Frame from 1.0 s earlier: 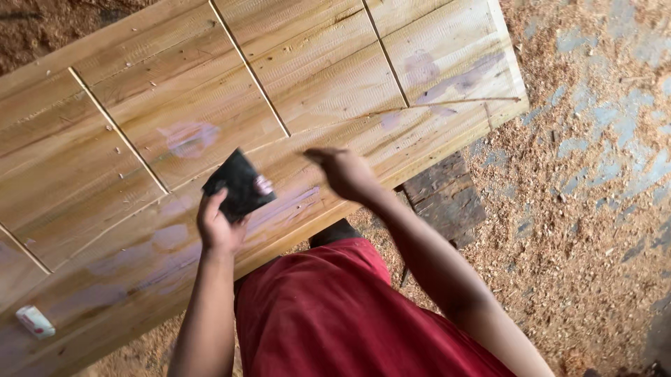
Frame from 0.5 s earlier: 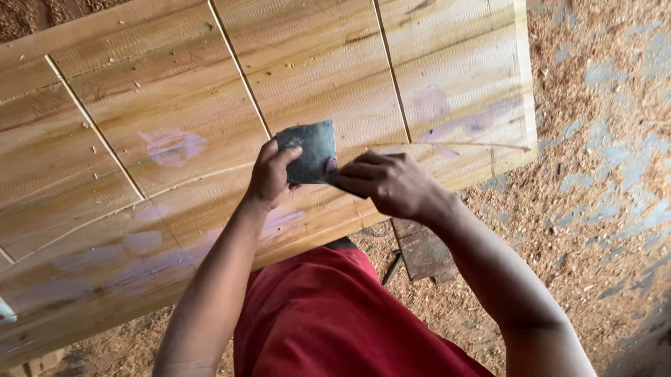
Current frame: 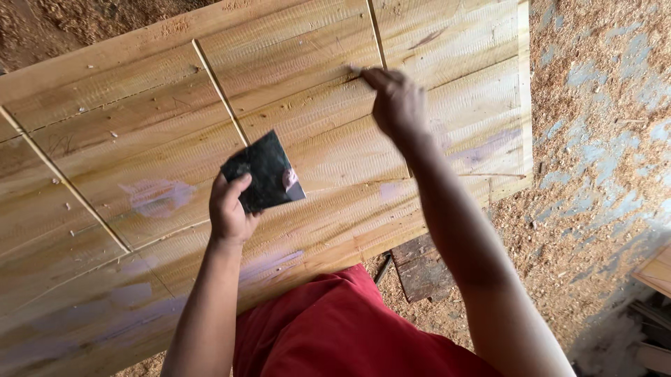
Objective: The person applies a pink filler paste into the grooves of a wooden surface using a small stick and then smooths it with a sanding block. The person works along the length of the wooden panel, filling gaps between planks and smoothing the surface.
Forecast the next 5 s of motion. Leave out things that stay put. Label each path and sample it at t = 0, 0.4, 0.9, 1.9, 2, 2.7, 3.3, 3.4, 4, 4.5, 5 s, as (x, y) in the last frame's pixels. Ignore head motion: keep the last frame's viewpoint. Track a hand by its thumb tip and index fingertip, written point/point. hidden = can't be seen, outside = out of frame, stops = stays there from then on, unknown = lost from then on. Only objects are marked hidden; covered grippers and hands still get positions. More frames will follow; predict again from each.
dark square metal plate with pink filler blob: (264, 173) (275, 178) (273, 186) (265, 198) (280, 195) (299, 199) (274, 208) (268, 211) (281, 225) (263, 265) (164, 346)
small flat metal putty scraper: (364, 74) (370, 67) (358, 77) (438, 44) (424, 71) (387, 73) (358, 74) (352, 77) (387, 187) (378, 270) (336, 274)
left hand: (244, 177)/(252, 154) (257, 180)/(263, 164) (256, 187)/(264, 171) (249, 199)/(256, 183) (265, 197)/(270, 180) (283, 200)/(290, 183) (255, 208)/(260, 192) (251, 210)/(256, 192) (267, 223)/(273, 206) (247, 269)/(252, 249) (143, 361)/(145, 337)
right hand: (386, 83)/(353, 73) (385, 89)/(369, 66) (367, 102)/(366, 73) (443, 51)/(424, 45) (428, 74)/(414, 64) (387, 68)/(385, 69) (363, 88)/(367, 71) (359, 86)/(353, 77) (389, 192)/(384, 180) (378, 275)/(377, 260) (334, 279)/(334, 265)

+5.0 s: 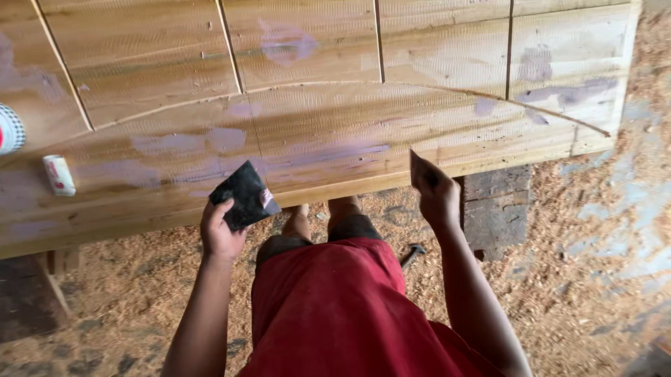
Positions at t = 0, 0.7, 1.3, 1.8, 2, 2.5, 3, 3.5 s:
dark square metal plate with pink filler blob: (245, 196) (286, 217) (243, 234) (175, 255) (123, 268) (129, 217) (155, 103) (154, 103)
small flat metal putty scraper: (423, 171) (372, 123) (267, 168) (175, 208) (146, 227) (215, 206) (195, 12) (314, 125)
left hand: (226, 200)/(230, 182) (271, 220)/(277, 209) (231, 241)/(231, 226) (162, 261)/(161, 244) (111, 276)/(114, 260) (110, 220)/(120, 207) (134, 109)/(139, 101) (133, 103)/(143, 95)
right hand: (420, 175)/(422, 162) (377, 121)/(375, 115) (271, 170)/(262, 155) (174, 211)/(162, 194) (152, 233)/(138, 215) (217, 211)/(216, 192) (200, 14)/(194, 6) (315, 131)/(320, 115)

